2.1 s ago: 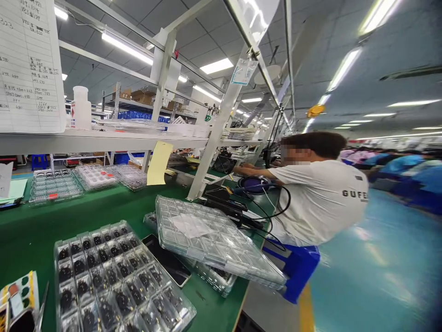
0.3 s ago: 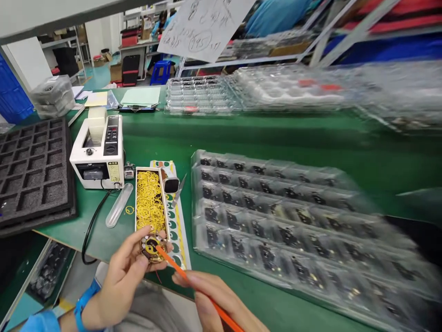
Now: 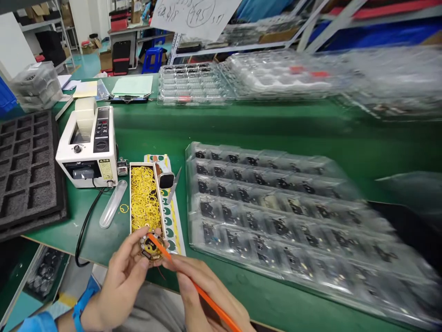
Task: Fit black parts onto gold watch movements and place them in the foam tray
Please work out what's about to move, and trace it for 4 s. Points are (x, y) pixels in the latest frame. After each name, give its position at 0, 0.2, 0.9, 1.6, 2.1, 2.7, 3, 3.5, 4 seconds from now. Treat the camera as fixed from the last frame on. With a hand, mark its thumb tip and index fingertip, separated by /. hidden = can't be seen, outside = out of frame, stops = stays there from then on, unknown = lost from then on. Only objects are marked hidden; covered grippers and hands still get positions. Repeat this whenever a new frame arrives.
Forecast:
orange plastic pry stick: (193, 284) (177, 278) (201, 292) (237, 288) (192, 293) (178, 276) (162, 264) (160, 262) (164, 279)
gold watch case: (152, 246) (152, 241) (163, 245) (154, 253) (158, 251) (146, 239) (144, 243) (139, 238) (137, 236)
left hand: (146, 255)/(147, 229) (147, 249)/(150, 226) (158, 250)/(158, 226) (173, 253)/(156, 244) (160, 258)/(170, 240) (143, 250)/(149, 224) (142, 254)/(149, 225) (135, 251)/(137, 221) (131, 248)/(136, 219)
right hand: (180, 272)/(168, 265) (171, 274)/(154, 265) (183, 273)/(171, 263) outside/(225, 312) (170, 255)/(164, 252) (155, 246)/(151, 253) (152, 239)/(147, 245) (147, 238)/(141, 241) (142, 250)/(144, 263)

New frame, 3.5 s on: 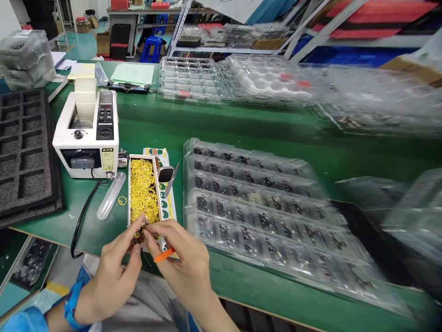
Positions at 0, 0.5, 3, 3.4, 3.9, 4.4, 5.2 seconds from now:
orange plastic pry stick: (164, 255) (170, 272) (258, 290) (221, 267) (202, 256) (181, 254) (209, 285)
gold watch case: (141, 231) (138, 229) (176, 238) (157, 242) (162, 244) (156, 237) (157, 244)
left hand: (136, 244)/(140, 214) (131, 240)/(138, 212) (174, 240)/(165, 220) (160, 253)/(158, 224) (163, 253)/(165, 227) (162, 237)/(153, 229) (167, 242)/(143, 247)
right hand: (150, 231)/(145, 234) (146, 244)/(149, 257) (220, 259)/(196, 256) (180, 250)/(179, 260) (169, 241)/(167, 252) (161, 237)/(164, 237) (175, 256)/(172, 256)

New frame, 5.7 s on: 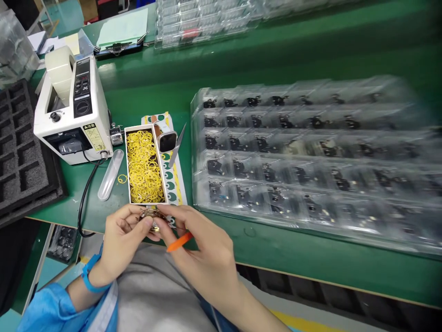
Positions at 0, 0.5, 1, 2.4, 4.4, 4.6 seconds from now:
orange plastic pry stick: (180, 243) (175, 241) (192, 249) (217, 265) hidden (272, 255)
gold watch case: (151, 219) (151, 222) (153, 220) (152, 234) hidden (198, 241)
left hand: (156, 216)/(154, 216) (159, 215)/(150, 222) (162, 219)/(159, 208) (160, 225)/(147, 225) (77, 131)/(72, 136) (82, 137)/(83, 149)
right hand: (161, 217)/(156, 212) (159, 218)/(150, 213) (164, 218)/(160, 218) (176, 238)/(173, 232) unknown

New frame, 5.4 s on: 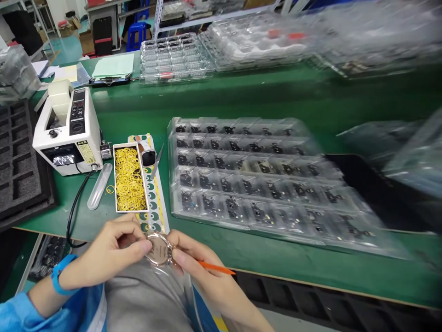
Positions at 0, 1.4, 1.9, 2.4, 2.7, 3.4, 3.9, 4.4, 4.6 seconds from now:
orange plastic pry stick: (214, 267) hidden hidden (177, 251) (168, 266) (165, 264) (223, 275) (164, 240) (162, 247)
gold watch case: (158, 249) hidden hidden (225, 110) stops
gold watch case: hidden outside outside (126, 214) (134, 219) (143, 219) (141, 228) (143, 227) (137, 220)
left hand: (152, 242)/(140, 257) outside outside (119, 214)/(125, 201) (128, 218)/(133, 202) (140, 217)/(142, 203) (154, 226)/(147, 224) (143, 239)/(152, 212) (135, 230)/(140, 208)

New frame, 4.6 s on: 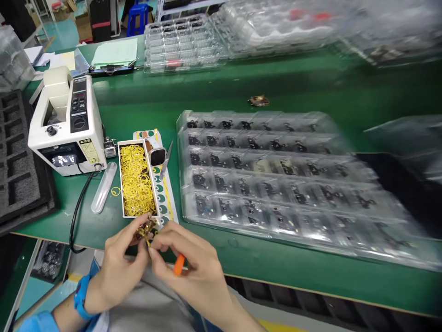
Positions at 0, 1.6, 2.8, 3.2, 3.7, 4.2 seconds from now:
orange plastic pry stick: (180, 265) (281, 314) (167, 253) (159, 239) (180, 268) (181, 264)
gold watch case: (146, 230) (156, 235) (139, 234) (137, 236) (139, 247) (143, 249)
left hand: (143, 239)/(149, 215) (156, 244)/(158, 216) (147, 236)/(144, 224) (148, 239)/(146, 236) (148, 243)/(137, 242) (147, 247)/(151, 234)
right hand: (153, 244)/(154, 259) (219, 260)/(210, 265) (150, 231)/(148, 232) (147, 230)/(148, 241) (149, 248)/(145, 247) (152, 247)/(147, 247)

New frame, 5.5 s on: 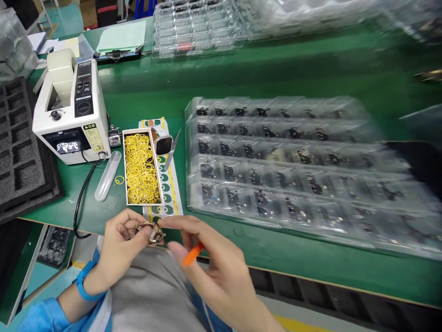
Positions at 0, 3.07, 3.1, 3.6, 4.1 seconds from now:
orange plastic pry stick: (193, 254) (184, 256) (184, 257) (195, 264) (207, 253)
gold watch case: (153, 234) (153, 254) (153, 255) (162, 268) (175, 257)
piece of clear tape: hidden (111, 266) (114, 269) (160, 278) (170, 269)
left hand: (159, 229)/(147, 229) (106, 245)/(101, 263) (109, 248)/(103, 265) (157, 270)/(151, 287) (166, 253)/(160, 269)

